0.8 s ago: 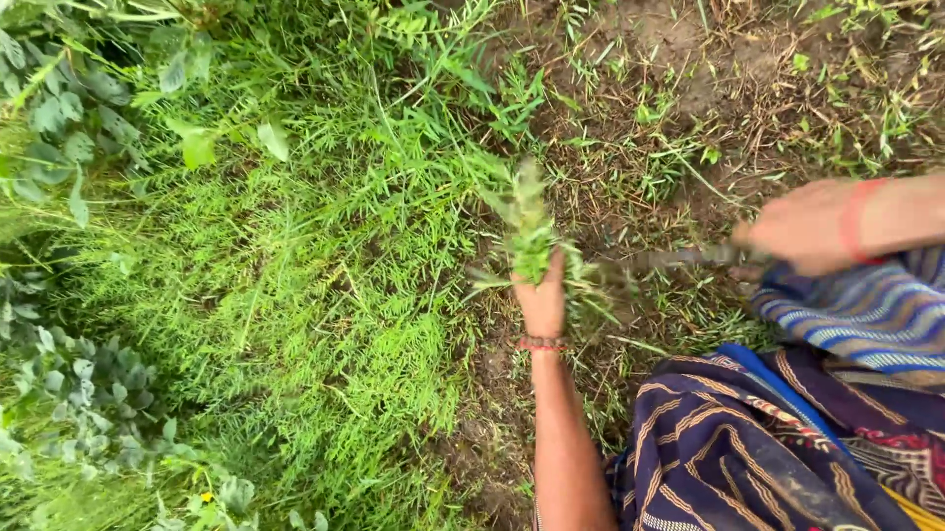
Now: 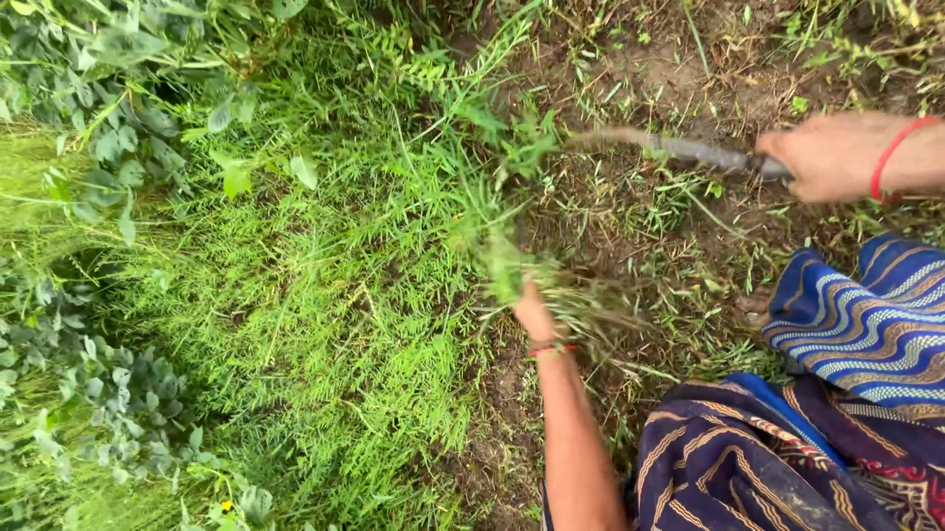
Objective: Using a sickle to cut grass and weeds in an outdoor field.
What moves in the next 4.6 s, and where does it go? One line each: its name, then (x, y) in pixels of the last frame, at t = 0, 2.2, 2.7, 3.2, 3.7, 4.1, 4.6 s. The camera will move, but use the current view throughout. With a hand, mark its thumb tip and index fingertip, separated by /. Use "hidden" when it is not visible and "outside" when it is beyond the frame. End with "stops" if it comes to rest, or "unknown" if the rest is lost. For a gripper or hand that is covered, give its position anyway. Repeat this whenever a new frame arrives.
metal sickle: (682, 150) (554, 139) (561, 154) (665, 160) (545, 159) (563, 175) (630, 151)
bunch of cut grass and weeds: (524, 274) (506, 198) (482, 158) (511, 225) (505, 181) (484, 182) (623, 266)
left hand: (533, 269)/(515, 255) (531, 185)/(495, 202) (514, 163)/(497, 175) (539, 223)/(522, 214) (528, 185)/(472, 196) (504, 190)/(516, 200) (635, 289)/(626, 283)
right hand: (802, 190)/(785, 171) (610, 151)/(600, 144) (604, 165)/(598, 161) (766, 191)/(745, 175) (603, 162)/(600, 157) (608, 185)/(597, 174) (739, 185)/(715, 166)

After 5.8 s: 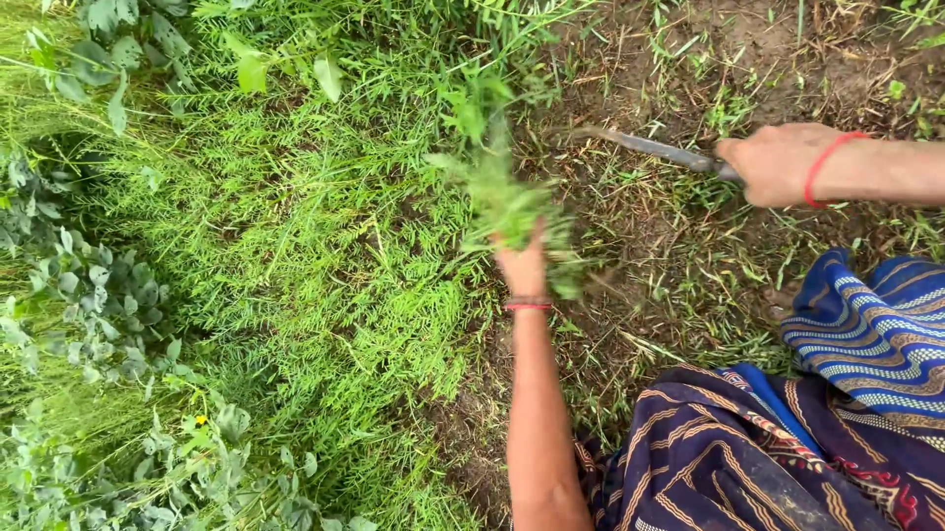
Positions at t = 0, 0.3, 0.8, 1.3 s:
metal sickle: (661, 150) (638, 156) (634, 150) (600, 157)
bunch of cut grass and weeds: (514, 214) (570, 139) (656, 223) (529, 136)
left hand: (541, 220)/(511, 207) (596, 144)/(532, 132) (664, 246)/(660, 233) (554, 146)/(538, 140)
right hand: (763, 185)/(737, 164) (699, 165)/(680, 151) (771, 185)/(738, 174) (659, 178)/(642, 167)

